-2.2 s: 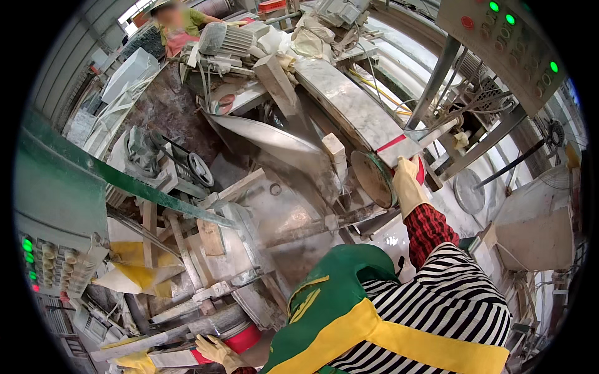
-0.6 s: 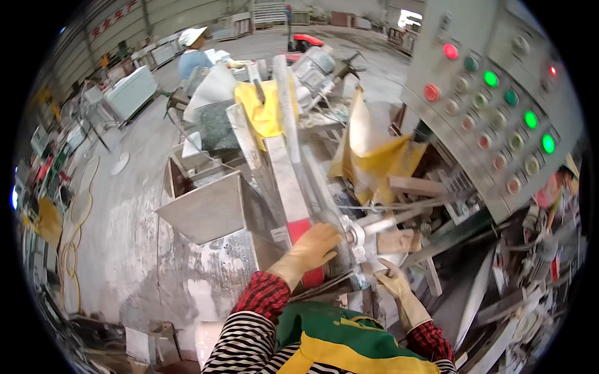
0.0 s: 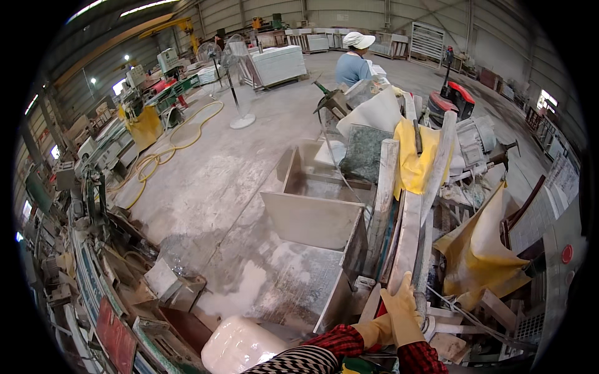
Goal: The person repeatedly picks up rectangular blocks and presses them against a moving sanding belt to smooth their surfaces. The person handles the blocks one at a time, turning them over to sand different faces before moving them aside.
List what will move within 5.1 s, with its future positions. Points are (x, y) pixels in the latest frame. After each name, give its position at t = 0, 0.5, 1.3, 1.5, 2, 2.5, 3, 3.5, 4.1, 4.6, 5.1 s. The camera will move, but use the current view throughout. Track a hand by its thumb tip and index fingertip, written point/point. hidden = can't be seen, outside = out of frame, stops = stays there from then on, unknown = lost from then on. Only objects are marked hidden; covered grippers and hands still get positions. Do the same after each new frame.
pale rectangular stone block: (401, 283) (414, 292) outside outside outside outside hidden hidden hidden hidden hidden
left hand: (412, 325)/(421, 315) (402, 341)/(410, 332) outside outside outside outside outside outside (421, 350)/(428, 343) (406, 338)/(420, 328) (411, 331)/(419, 324)
right hand: (384, 293)/(414, 274) (403, 311)/(427, 286) outside outside outside outside unknown

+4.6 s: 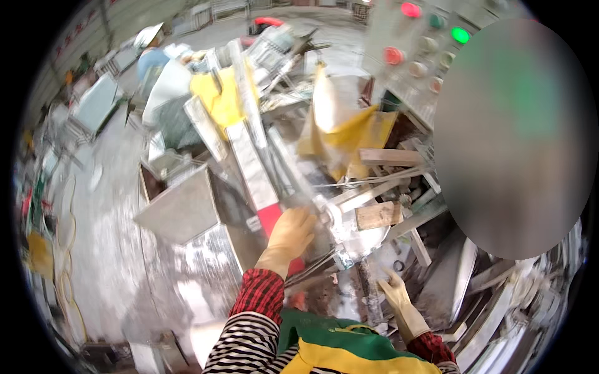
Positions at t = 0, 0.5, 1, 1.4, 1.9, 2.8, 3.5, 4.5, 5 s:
pale rectangular stone block: hidden (276, 186) (272, 193) (338, 227) (389, 276) (410, 331) (440, 368) hidden hidden
left hand: (311, 235)/(314, 219) (314, 227)/(316, 217) (320, 235)/(319, 221) (325, 239)/(318, 222) (384, 267)/(386, 263) (414, 317)/(413, 312) (381, 304)/(380, 292) (323, 231)/(320, 224) (311, 246)/(306, 218)
right hand: (379, 280)/(382, 268) (272, 203)/(279, 177) (278, 212)/(281, 183) (351, 246)/(350, 220) (393, 285)/(402, 267) (415, 347)/(417, 329) (435, 366)/(441, 371) (432, 365)/(442, 366) (367, 272)/(373, 256)

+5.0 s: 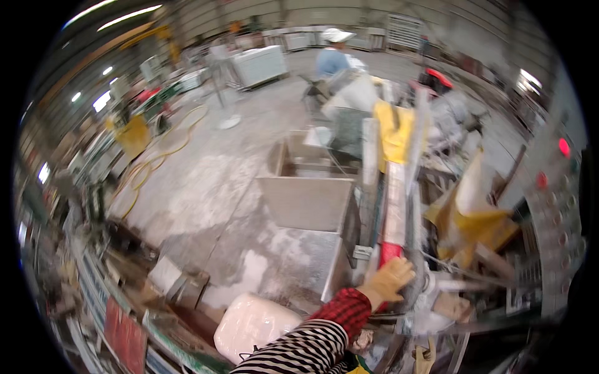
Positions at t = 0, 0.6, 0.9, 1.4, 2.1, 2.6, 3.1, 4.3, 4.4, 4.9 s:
pale rectangular stone block: hidden (396, 225) (398, 232) (427, 293) outside outside outside outside stops
left hand: (401, 298)/(415, 274) (406, 286)/(414, 273) (407, 294)/(413, 284) (399, 309)/(411, 291) outside outside outside (419, 354)/(417, 351) (418, 349)/(415, 346) (422, 339)/(419, 337)
right hand: (418, 346)/(430, 337) (385, 233)/(403, 218) (390, 245)/(406, 227) (425, 297)/(434, 285) outside outside outside unknown

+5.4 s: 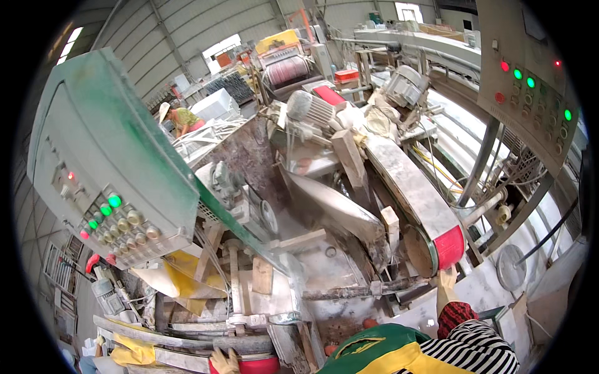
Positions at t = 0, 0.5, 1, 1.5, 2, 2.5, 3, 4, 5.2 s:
pale rectangular stone block: hidden hidden hidden hidden hidden hidden (209, 367) (426, 238) (445, 228)
left hand: (229, 354)/(213, 351) (242, 354)/(221, 351) (247, 353)/(223, 350) (251, 355)/(226, 352) (257, 356)/(231, 353) (265, 350)/(239, 348) (275, 347)/(251, 344) (230, 360)/(217, 360) (236, 358)/(219, 357)
right hand: (437, 271)/(444, 263) (381, 287)/(378, 286) (399, 297)/(392, 295) (407, 292)/(405, 291) (340, 296)/(334, 286) (231, 354)/(216, 341) outside/(204, 357) (434, 237)/(433, 235) (444, 234)/(449, 224)

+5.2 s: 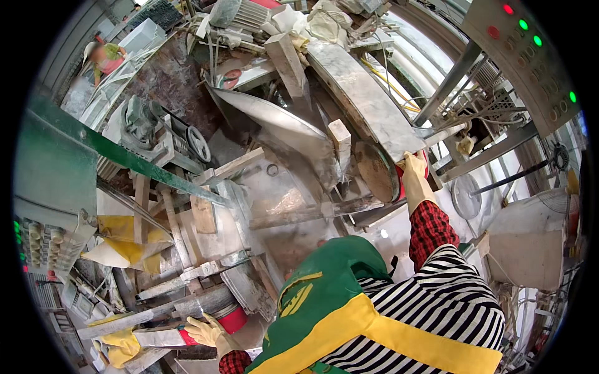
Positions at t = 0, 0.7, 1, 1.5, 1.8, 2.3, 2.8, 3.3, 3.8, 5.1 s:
pale rectangular stone block: hidden hidden hidden hidden hidden hidden hidden (271, 223) (396, 163) hidden
left hand: (203, 315)/(187, 319) (209, 312)/(190, 319) (197, 326)/(184, 331) (269, 244)/(253, 233) (324, 231)/(313, 211) (342, 227)/(336, 206) (362, 238)/(354, 217) (300, 232)/(278, 210) (299, 247)/(292, 226) (187, 318)/(180, 316)
right hand: (405, 154)/(411, 145) (411, 162)/(417, 149) (394, 163)/(401, 166) (363, 179)/(362, 171) (369, 218)/(370, 209) (379, 249)/(378, 251) (338, 226)/(335, 217) (289, 220)/(282, 211) (391, 173)/(411, 166) (393, 232)/(395, 229)

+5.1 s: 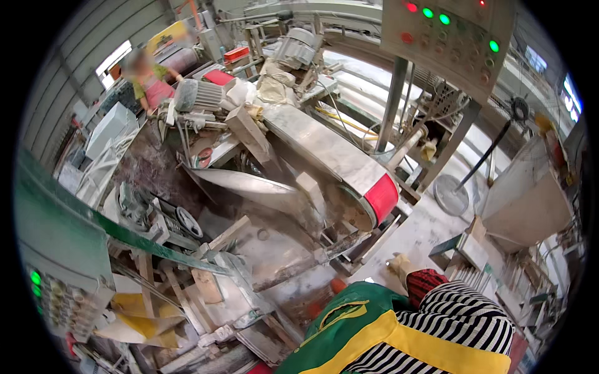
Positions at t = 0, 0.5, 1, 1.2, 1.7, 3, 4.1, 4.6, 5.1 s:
left hand: outside outside (210, 373)/outside (211, 373)/outside (216, 372)/outside (225, 368)/(214, 372) (226, 366)/(212, 369) outside (263, 320)/(240, 310)
right hand: (389, 256)/(390, 253) (334, 268)/(329, 256) (359, 266)/(357, 259) (365, 269)/(362, 262) (358, 270)/(353, 264) (360, 274)/(356, 266) (355, 276)/(351, 265) (352, 281)/(347, 272) (303, 278)/(297, 270)

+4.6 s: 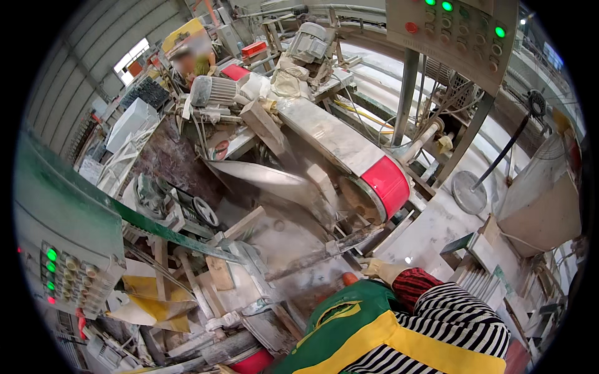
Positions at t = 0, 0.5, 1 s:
pale rectangular stone block: hidden (254, 294) (344, 203)
left hand: (227, 365)/(210, 369) (265, 309)/(245, 298) (300, 294)/(293, 277)
right hand: (361, 275)/(357, 265) (308, 270)/(304, 262) (347, 209)/(354, 190)

